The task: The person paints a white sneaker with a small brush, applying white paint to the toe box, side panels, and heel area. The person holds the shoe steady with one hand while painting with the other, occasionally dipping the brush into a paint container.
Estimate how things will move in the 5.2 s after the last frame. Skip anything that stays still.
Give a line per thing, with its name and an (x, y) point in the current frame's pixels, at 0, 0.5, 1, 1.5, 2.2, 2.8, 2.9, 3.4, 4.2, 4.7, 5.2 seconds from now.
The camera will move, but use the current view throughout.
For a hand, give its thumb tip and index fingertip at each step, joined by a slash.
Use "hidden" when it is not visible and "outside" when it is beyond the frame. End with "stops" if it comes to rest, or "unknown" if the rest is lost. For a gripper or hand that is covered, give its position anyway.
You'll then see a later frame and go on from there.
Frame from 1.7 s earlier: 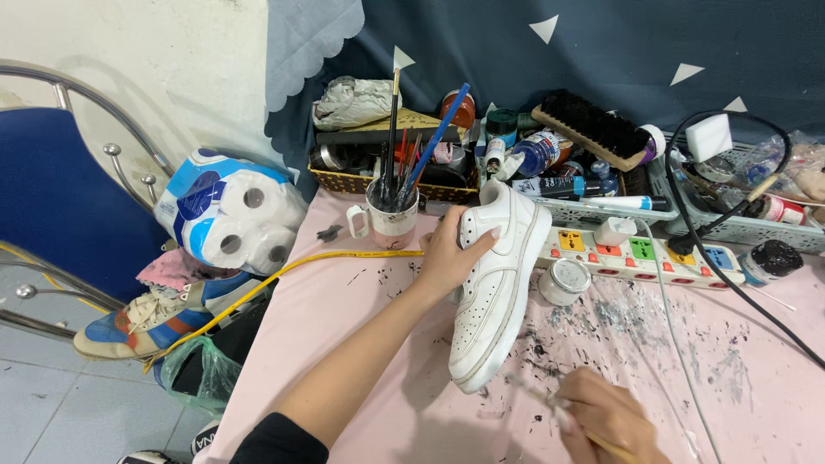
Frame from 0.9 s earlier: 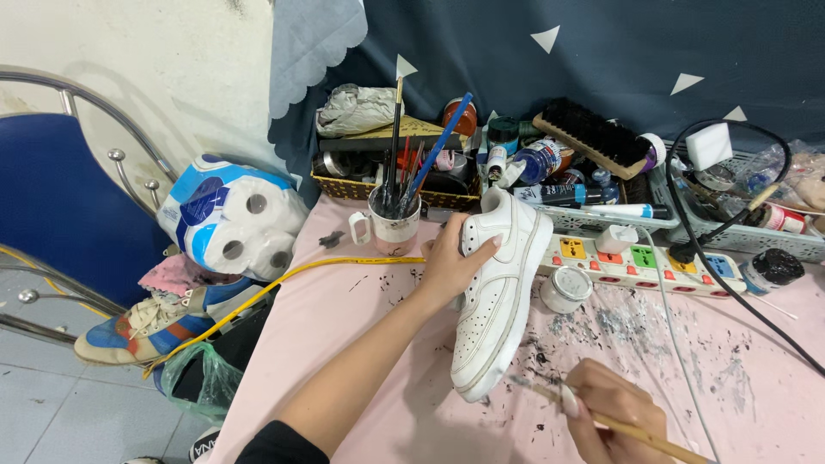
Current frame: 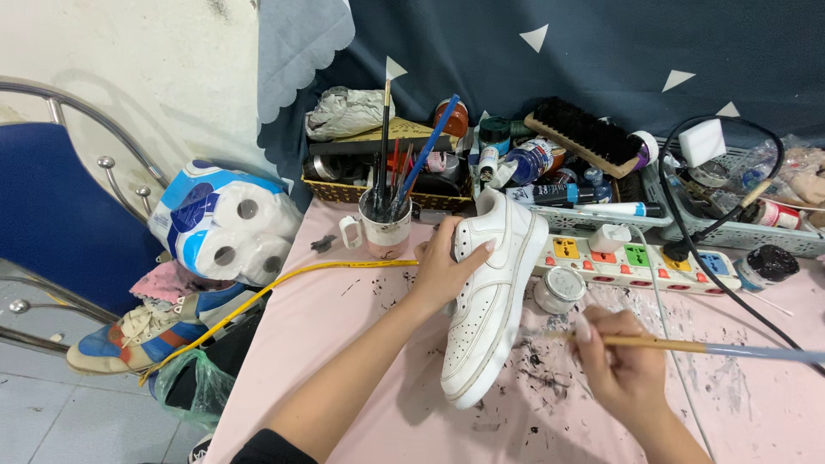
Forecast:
long wooden paintbrush with blue-gray end: (657, 344) (596, 434) (629, 432) (631, 435) (660, 284) (611, 405) (638, 392) (660, 383) (669, 331) (669, 352) (680, 327)
right hand: (578, 330)/(584, 336) (551, 401)/(575, 418) (589, 398)/(599, 405) (538, 401)/(556, 411) (579, 296)/(582, 312) (556, 365)/(568, 373) (557, 363)/(565, 369) (574, 356)/(581, 360) (586, 306)/(591, 314) (600, 303)/(610, 311) (591, 300)/(597, 305)

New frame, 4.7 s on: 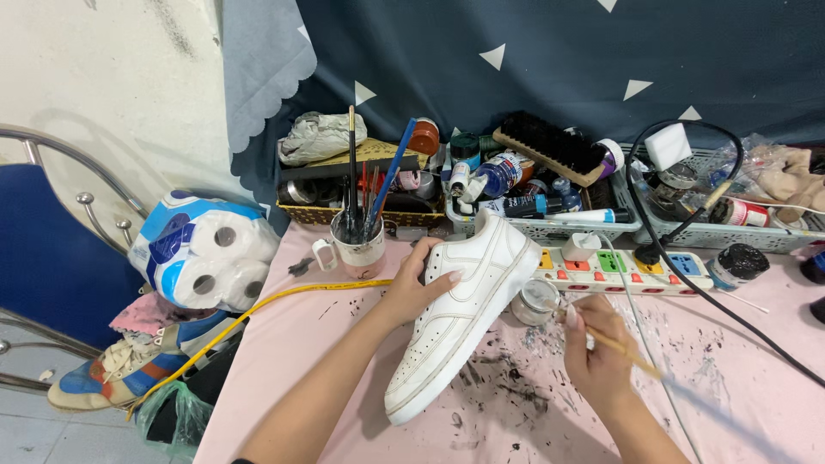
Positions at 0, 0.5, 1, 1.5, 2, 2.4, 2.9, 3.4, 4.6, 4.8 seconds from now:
long wooden paintbrush with blue-gray end: (638, 361) (648, 335) (641, 350) (630, 355) (589, 396) (705, 336) (729, 312) (662, 305) (624, 365) (603, 367)
right hand: (569, 315)/(579, 322) (562, 312)/(568, 316) (546, 333)/(554, 341) (555, 316)/(564, 318) (537, 336)/(553, 342) (625, 287)/(630, 295) (636, 271)/(637, 271) (591, 263)/(599, 274) (560, 294)/(567, 297) (556, 328)/(560, 336)

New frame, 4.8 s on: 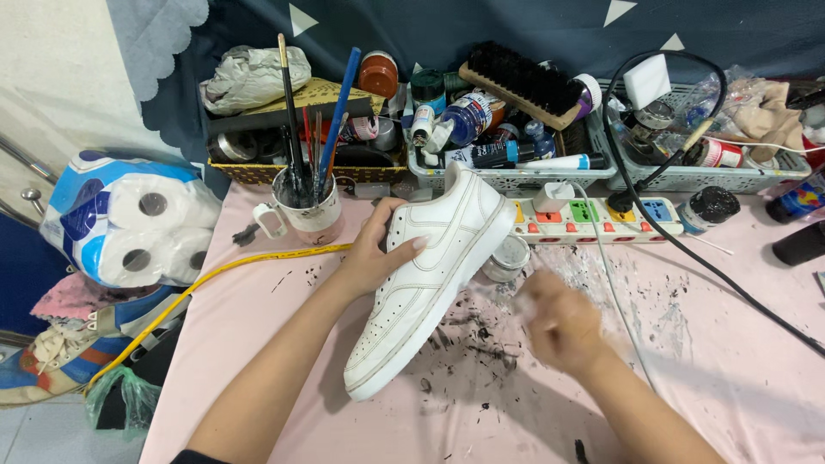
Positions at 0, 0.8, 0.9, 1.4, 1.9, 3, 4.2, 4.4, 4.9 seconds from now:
long wooden paintbrush with blue-gray end: (580, 338) (610, 304) (630, 292) (661, 281) (646, 286) (612, 398) (579, 368) (578, 429) (572, 403)
right hand: (529, 297)/(534, 306) (538, 245)/(549, 254) (542, 253)/(549, 268) (579, 230)/(581, 237) (575, 237)/(583, 247) (529, 350)/(530, 352) (509, 311)/(521, 320) (494, 374)/(503, 383) (511, 338)/(520, 350)

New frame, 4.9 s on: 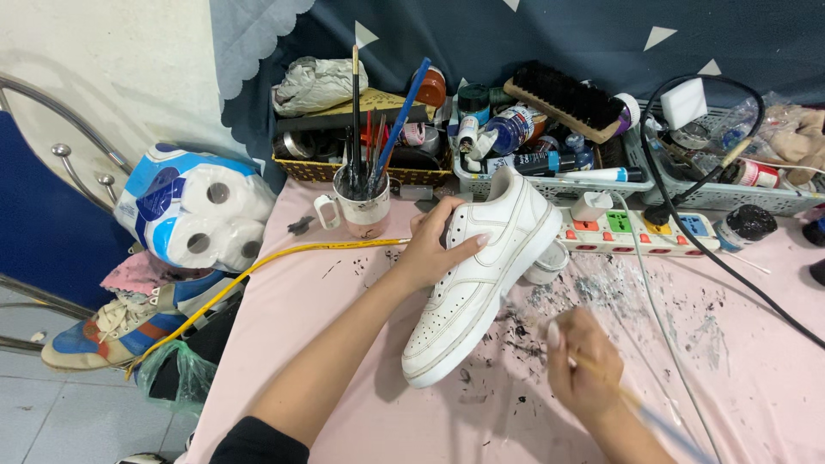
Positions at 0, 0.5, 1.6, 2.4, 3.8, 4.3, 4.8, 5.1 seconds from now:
long wooden paintbrush with blue-gray end: (614, 387) (648, 375) (589, 431) (532, 457) (570, 453) (570, 431) (551, 434) (592, 422)
right hand: (555, 326)/(564, 337) (583, 325)/(591, 334) (543, 376)/(553, 387) (505, 418)/(524, 434) (518, 398)/(537, 410) (504, 393)/(519, 407) (478, 402)/(494, 407) (511, 390)/(523, 395)

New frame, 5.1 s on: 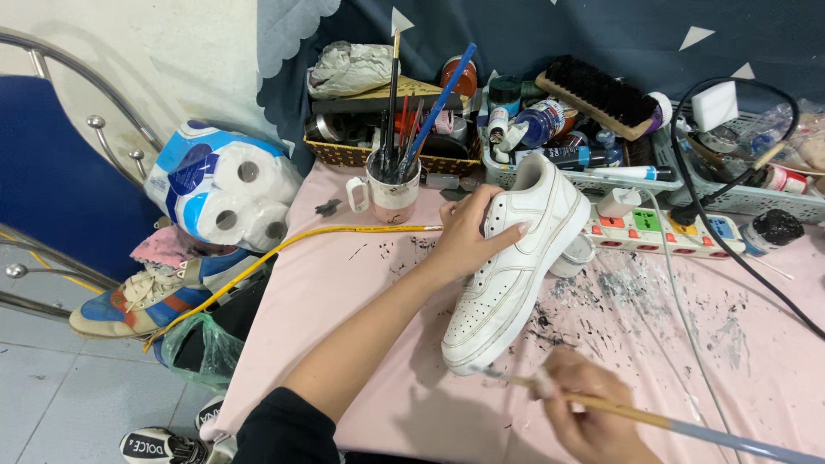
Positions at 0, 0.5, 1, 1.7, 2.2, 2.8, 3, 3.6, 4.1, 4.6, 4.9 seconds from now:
long wooden paintbrush with blue-gray end: (625, 411) (638, 402) (674, 359) (658, 375) (738, 259) (676, 221) (737, 239) (753, 265) (752, 259) (712, 295) (667, 355)
right hand: (542, 376)/(554, 382) (575, 350)/(590, 354) (595, 320)/(608, 326) (582, 301)/(583, 306) (693, 236)/(685, 247) (605, 242)/(610, 242) (668, 224)/(666, 235) (676, 239)/(676, 251) (678, 237)/(671, 246) (634, 263)/(636, 270) (591, 302)/(604, 312)

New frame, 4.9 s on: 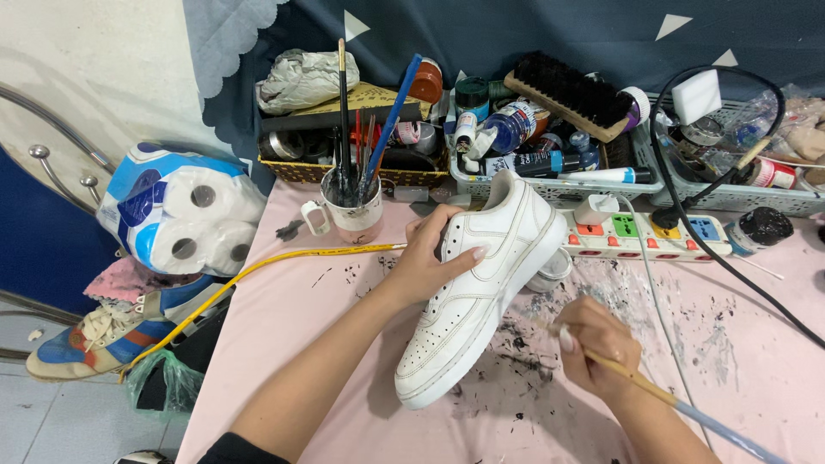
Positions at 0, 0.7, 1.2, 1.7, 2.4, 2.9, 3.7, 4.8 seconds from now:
long wooden paintbrush with blue-gray end: (644, 385) (639, 400) (642, 391) (690, 342) (695, 251) (705, 256) (706, 246) (694, 239)
small jar of white paint: (550, 272) (550, 272) (550, 272) (550, 272) (550, 272) (550, 272) (550, 272) (539, 300)
right hand: (562, 326)/(576, 337) (559, 343)/(563, 353) (558, 354)/(565, 361) (619, 274)/(629, 281) (607, 244)/(612, 248) (636, 240)/(637, 253) (630, 240)/(629, 250) (635, 243)/(634, 260)

